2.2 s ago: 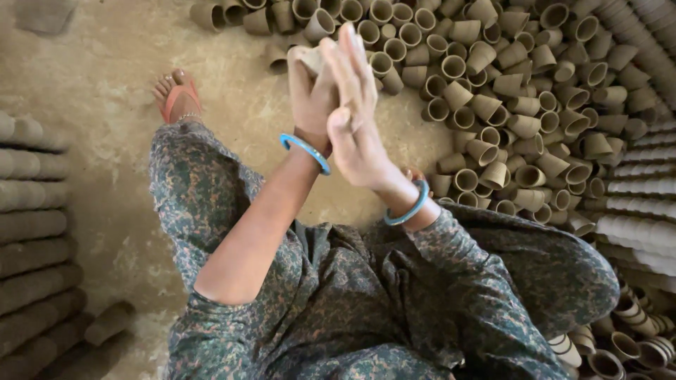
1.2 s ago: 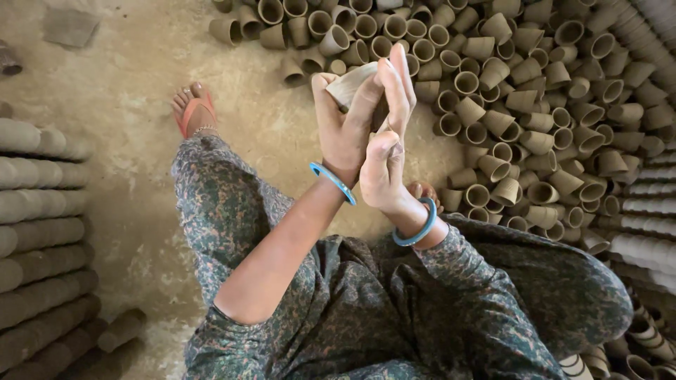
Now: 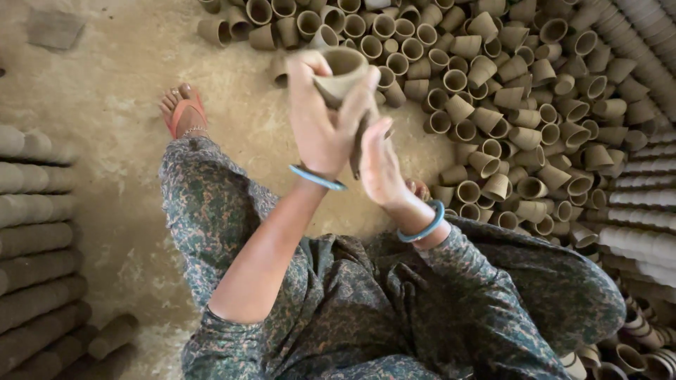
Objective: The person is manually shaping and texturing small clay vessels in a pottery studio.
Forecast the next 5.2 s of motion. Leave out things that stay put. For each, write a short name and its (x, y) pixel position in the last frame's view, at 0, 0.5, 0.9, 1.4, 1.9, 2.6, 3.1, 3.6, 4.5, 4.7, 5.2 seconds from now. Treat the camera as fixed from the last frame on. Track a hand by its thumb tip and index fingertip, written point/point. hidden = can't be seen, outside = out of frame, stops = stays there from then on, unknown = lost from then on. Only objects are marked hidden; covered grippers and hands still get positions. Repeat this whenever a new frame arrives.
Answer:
small ribbed clay cup: (340, 76) (364, 101) (316, 72) (360, 111) (351, 92) (341, 84) (332, 88) (353, 103) (343, 93) stops
grey sandpaper sheet: (361, 142) (380, 138) (345, 125) (394, 101) (389, 105) (369, 109) (354, 112) (373, 128) hidden hidden (361, 133)
left hand: (367, 77)/(325, 75) (388, 95)/(347, 95) (344, 57)/(308, 64) (385, 100)/(359, 100) (371, 89)/(350, 87) (320, 59)/(333, 61) (334, 74)/(331, 86) (361, 88)/(356, 98) (348, 82)/(358, 99) (353, 92)/(356, 88) (365, 83)/(337, 78)
right hand: (386, 117)/(356, 83) (414, 92)/(369, 59) (352, 144)/(352, 83) (424, 102)/(411, 59) (417, 116)/(422, 61) (371, 131)/(370, 78) (351, 146)/(365, 78) (384, 102)/(398, 48) (365, 136)/(387, 63) (346, 149)/(363, 78) (397, 105)/(383, 65)

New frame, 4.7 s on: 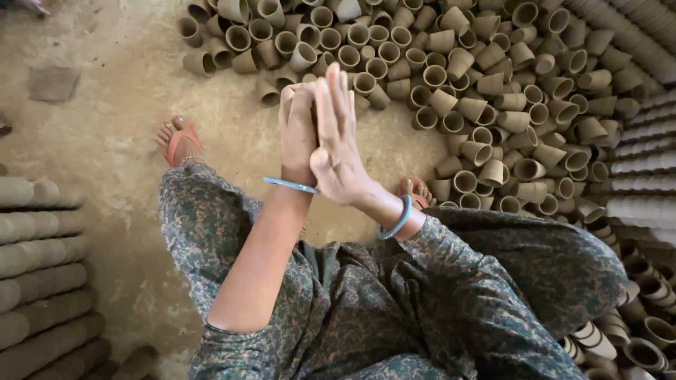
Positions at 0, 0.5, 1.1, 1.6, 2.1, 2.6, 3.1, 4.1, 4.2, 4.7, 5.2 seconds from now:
small ribbed clay cup: (313, 101) (308, 103) (321, 84) (334, 102) (291, 71) (321, 92) (305, 85) (276, 86) (290, 89) (325, 108) (323, 96)
grey sandpaper sheet: hidden (335, 136) (338, 140) (345, 146) (316, 141) (336, 140) (323, 143) (326, 98) (329, 102) (341, 119) hidden
left hand: (322, 98)/(325, 94) (331, 88)/(305, 88) (351, 93)/(313, 82) (356, 109)/(322, 95) (326, 77)/(289, 72) (344, 96)/(312, 85) (324, 79)/(295, 78) (235, 57)/(267, 68) (258, 63)/(291, 77) (333, 96)/(340, 87) (330, 112)/(333, 98)
right hand: (317, 153)/(324, 84) (362, 105)/(347, 68) (370, 97)/(322, 88) (372, 85)/(316, 88) (346, 107)/(301, 104) (362, 92)/(311, 91) (357, 100)/(307, 99) (337, 135)/(333, 75) (314, 157)/(322, 88) (307, 136)/(323, 67) (314, 140)/(315, 79)

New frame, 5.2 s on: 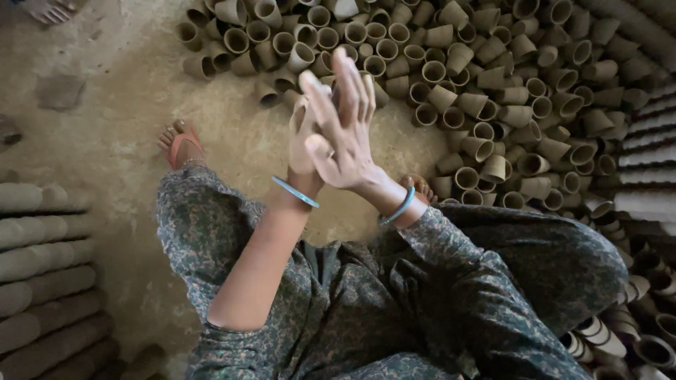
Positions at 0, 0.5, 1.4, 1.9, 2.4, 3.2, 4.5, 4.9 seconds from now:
small ribbed clay cup: (320, 100) hidden hidden hidden (305, 106) hidden (303, 100) (303, 110)
left hand: (328, 116)/(330, 102) (334, 108)/(333, 93) (286, 120)/(297, 77) (325, 106)/(315, 88) (312, 101)/(316, 94) (289, 122)/(295, 80) (263, 71)/(312, 81) (278, 72)/(311, 67)
right hand: (310, 144)/(308, 83) (301, 152)/(298, 91) (320, 129)/(306, 69) (314, 149)/(300, 86) (321, 133)/(321, 73) (327, 123)/(319, 59) (393, 100)/(372, 35) (329, 149)/(317, 76)

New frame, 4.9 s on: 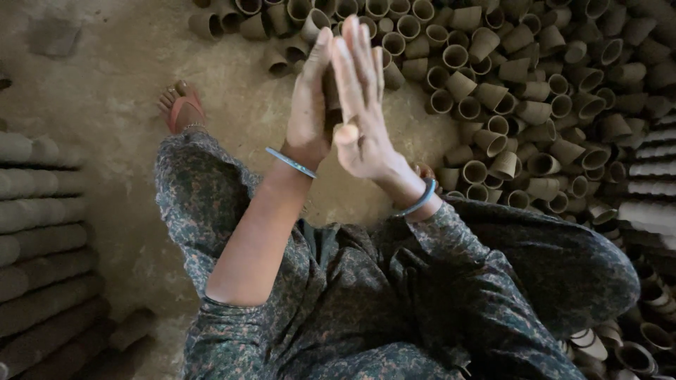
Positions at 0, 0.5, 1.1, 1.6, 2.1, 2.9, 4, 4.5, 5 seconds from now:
small ribbed clay cup: (331, 84) hidden hidden hidden hidden hidden (272, 83) hidden hidden
grey sandpaper sheet: hidden hidden hidden hidden hidden hidden (409, 65) (382, 85) (361, 102)
left hand: (309, 39)/(344, 37) (334, 61)/(347, 52) (328, 71)/(343, 42) (352, 74)/(353, 53) (355, 78)/(348, 67) (346, 69)/(348, 84) (217, 67)/(241, 60) (131, 280)/(116, 288) (126, 350)/(115, 343)
right hand: (358, 130)/(354, 48) (330, 137)/(336, 60) (331, 138)/(333, 61) (344, 122)/(352, 48) (367, 100)/(378, 34) (360, 116)/(360, 51) (439, 89)/(486, 30) unknown

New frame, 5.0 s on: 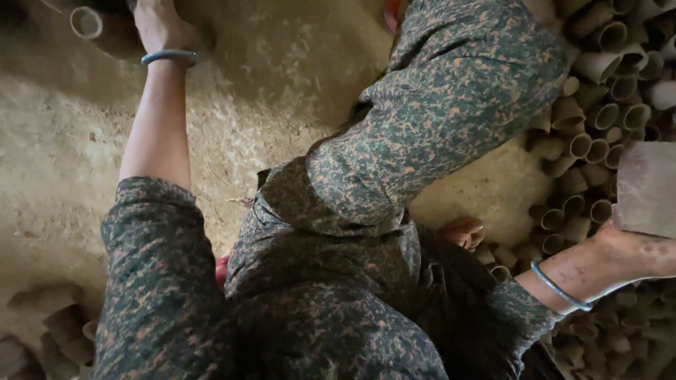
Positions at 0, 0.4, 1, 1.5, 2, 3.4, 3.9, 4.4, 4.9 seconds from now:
grey sandpaper sheet: (647, 190) (675, 231) outside outside outside outside outside outside outside
small clay cup: hidden hidden hidden hidden hidden (550, 143) (659, 151) (673, 152) outside
left hand: (170, 19)/(170, 1) (216, 34)/(197, 26) outside (615, 119)/(653, 95) (594, 132)/(607, 129) (547, 139)/(560, 132) outside outside outside

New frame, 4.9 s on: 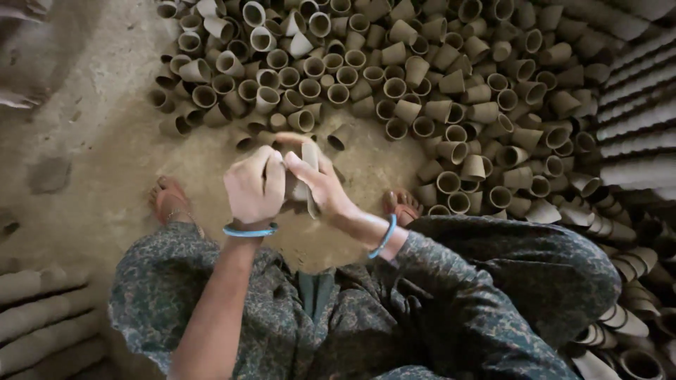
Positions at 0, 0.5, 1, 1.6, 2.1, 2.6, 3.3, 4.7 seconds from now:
grey sandpaper sheet: (311, 177) (307, 178) (310, 196) (304, 196) (319, 178) (316, 185) (321, 171) (304, 170)
small clay cup: (294, 182) (291, 179) (295, 187) (292, 190) (302, 171) (299, 189) (304, 184) (297, 176)
left hand: (279, 157)/(277, 161) (269, 161)/(269, 154) (277, 179)/(275, 169) (275, 178)/(274, 161) (278, 157)/(283, 164) (280, 166)/(279, 162) (286, 169)/(287, 162) (305, 175)/(303, 171)
right hand: (291, 159)/(283, 137) (283, 169)/(278, 142) (284, 208)/(280, 152) (275, 214)/(271, 159) (287, 181)/(285, 137) (292, 169)/(283, 150) (294, 161)/(285, 136) (269, 183)/(274, 131)

